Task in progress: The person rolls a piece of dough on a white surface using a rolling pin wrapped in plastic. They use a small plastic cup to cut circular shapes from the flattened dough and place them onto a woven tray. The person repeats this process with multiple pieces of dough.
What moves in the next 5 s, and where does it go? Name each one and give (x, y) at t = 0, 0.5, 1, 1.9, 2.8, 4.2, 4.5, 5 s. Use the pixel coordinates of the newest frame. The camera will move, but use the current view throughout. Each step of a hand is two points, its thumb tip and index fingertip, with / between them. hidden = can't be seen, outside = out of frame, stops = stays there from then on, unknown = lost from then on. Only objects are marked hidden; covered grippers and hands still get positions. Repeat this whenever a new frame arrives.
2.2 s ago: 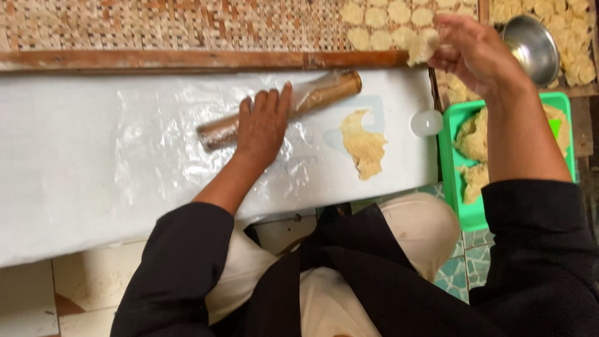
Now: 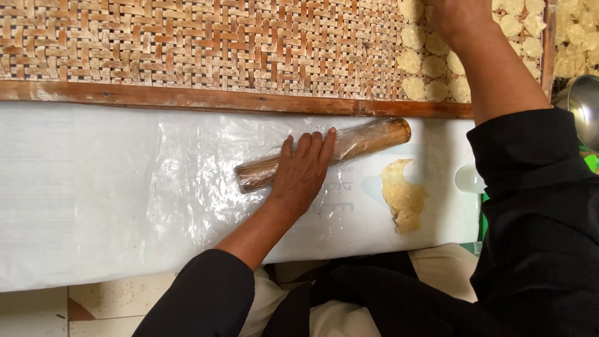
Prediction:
small translucent plastic cup: (469, 179) (469, 179) (469, 179) (469, 179) (398, 185) (392, 186) (399, 176) (403, 178)
flattened irregular sheet of dough: (403, 196) (403, 196) (403, 196) (403, 196) (403, 196) (403, 196) (394, 203) (395, 221)
left hand: (310, 172)/(329, 130) (309, 172)/(330, 129) (309, 168)/(328, 129) (317, 182)/(324, 142) stops

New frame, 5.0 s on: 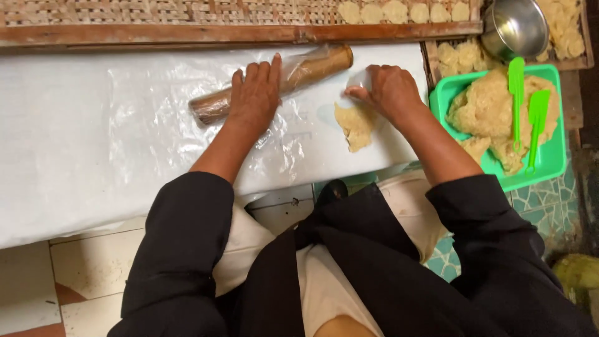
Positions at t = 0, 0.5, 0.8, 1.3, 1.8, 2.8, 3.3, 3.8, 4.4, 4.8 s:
right hand: (348, 88)/(376, 77) (375, 89)/(362, 65) (375, 85)/(367, 56) (396, 79)/(397, 76) (398, 80)/(392, 80) (365, 106)/(369, 66) (412, 80)/(409, 75) (407, 88)/(414, 77) (401, 50)/(414, 40) (412, 48)/(430, 27)

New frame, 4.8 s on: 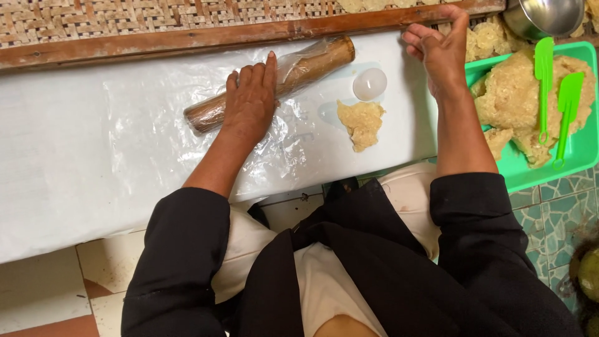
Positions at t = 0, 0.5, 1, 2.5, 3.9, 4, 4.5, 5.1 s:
small dough scrap: hidden hidden hidden hidden (363, 95) (362, 93) (349, 93) (330, 99)
left hand: (275, 102)/(269, 53) (274, 101)/(267, 52) (275, 103)/(269, 53) (271, 105)/(270, 57) (285, 117)/(281, 55) (286, 116)/(294, 58) (327, 103)/(327, 91) (328, 113)/(324, 100)
right hand: (421, 35)/(440, 11) (444, 26)/outside (391, 34)/(413, 11) (413, 59)/(409, 53) (371, 103)/(375, 95) (369, 100)/(373, 92) (359, 93)/(357, 94) (335, 102)/(334, 106)

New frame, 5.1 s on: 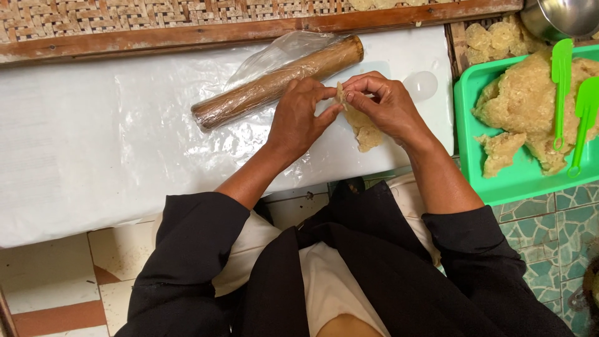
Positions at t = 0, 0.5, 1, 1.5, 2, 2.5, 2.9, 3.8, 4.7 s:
wooden rolling pin wrapped in plastic: (278, 82) (278, 82) (278, 82) (281, 85) (291, 94) (320, 100) (364, 120) (365, 104) (360, 116)
small translucent plastic cup: (421, 85) (421, 85) (421, 85) (442, 61) (449, 52) stops
small dough scrap: (341, 95) (364, 103) (366, 111) hidden hidden hidden hidden hidden hidden
left hand: (338, 109)/(334, 96) (316, 106)/(318, 100) (299, 83)/(308, 87) (255, 70)/(256, 43) (282, 111)/(273, 91) (301, 125)/(325, 83) (356, 133)/(369, 102) (359, 119)/(357, 86) (355, 131)/(350, 97)
right hand: (345, 98)/(345, 102) (369, 109)/(377, 108) (371, 107)/(373, 105) (420, 78)/(412, 66) (335, 65)/(340, 70) (364, 101)/(345, 70) (389, 135)/(385, 93) (392, 108)/(389, 63) (381, 122)/(378, 95)

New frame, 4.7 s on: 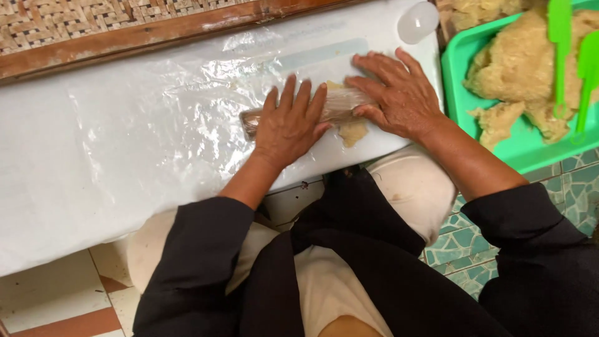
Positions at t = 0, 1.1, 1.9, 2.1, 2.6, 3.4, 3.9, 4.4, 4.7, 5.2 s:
wooden rolling pin wrapped in plastic: (329, 108) (335, 85) (321, 52) (327, 58) (311, 39) (234, 78) (211, 75) (206, 79) stops
small translucent plastic cup: (417, 22) (417, 22) (417, 22) (417, 22) (421, 26) (426, 31) (355, 63) (336, 74) (338, 78) (334, 70)
left hand: (329, 122)/(320, 84) (334, 77)/(325, 29) (278, 18)/outside (319, 59)/(332, 29) (309, 66)/(322, 7) (232, 98)/(236, 54) (214, 94)/(206, 48) stops
right hand: (354, 112)/(351, 80) (353, 64)/(344, 16) unknown

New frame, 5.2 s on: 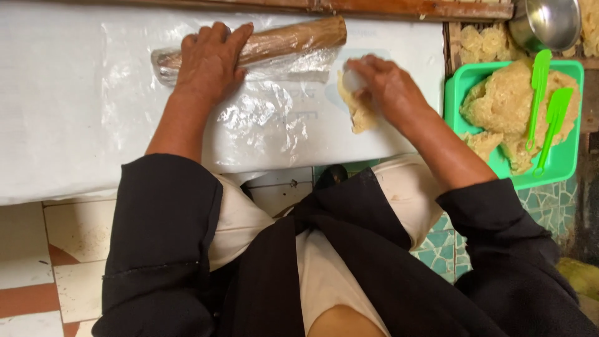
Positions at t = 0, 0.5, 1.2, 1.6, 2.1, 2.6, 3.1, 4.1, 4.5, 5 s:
small translucent plastic cup: (356, 78) (364, 68) (354, 73) (366, 63) (383, 64) (400, 64) (416, 65) hidden hidden hidden
round dough cutout: hidden hidden hidden hidden (352, 82) (352, 82) (353, 82) (375, 61) (381, 62) (390, 54)
left hand: (241, 71)/(249, 25) (238, 73)/(247, 26) (251, 74)/(295, 38) (275, 87)/(311, 59) (310, 77)/(332, 61) (332, 74)/(330, 80) (343, 67)/(339, 76) (340, 78)/(344, 80) (329, 83)/(350, 47) (368, 74)/(357, 33)
right hand: (364, 90)/(351, 61) (366, 86)/(357, 54) (356, 90)/(347, 60) (371, 79)/(358, 46) (410, 68)/(387, 43) (373, 70)/(366, 61) (351, 85)/(350, 79) (387, 58)/(384, 37) (392, 56)/(389, 36) (400, 51)/(401, 29)

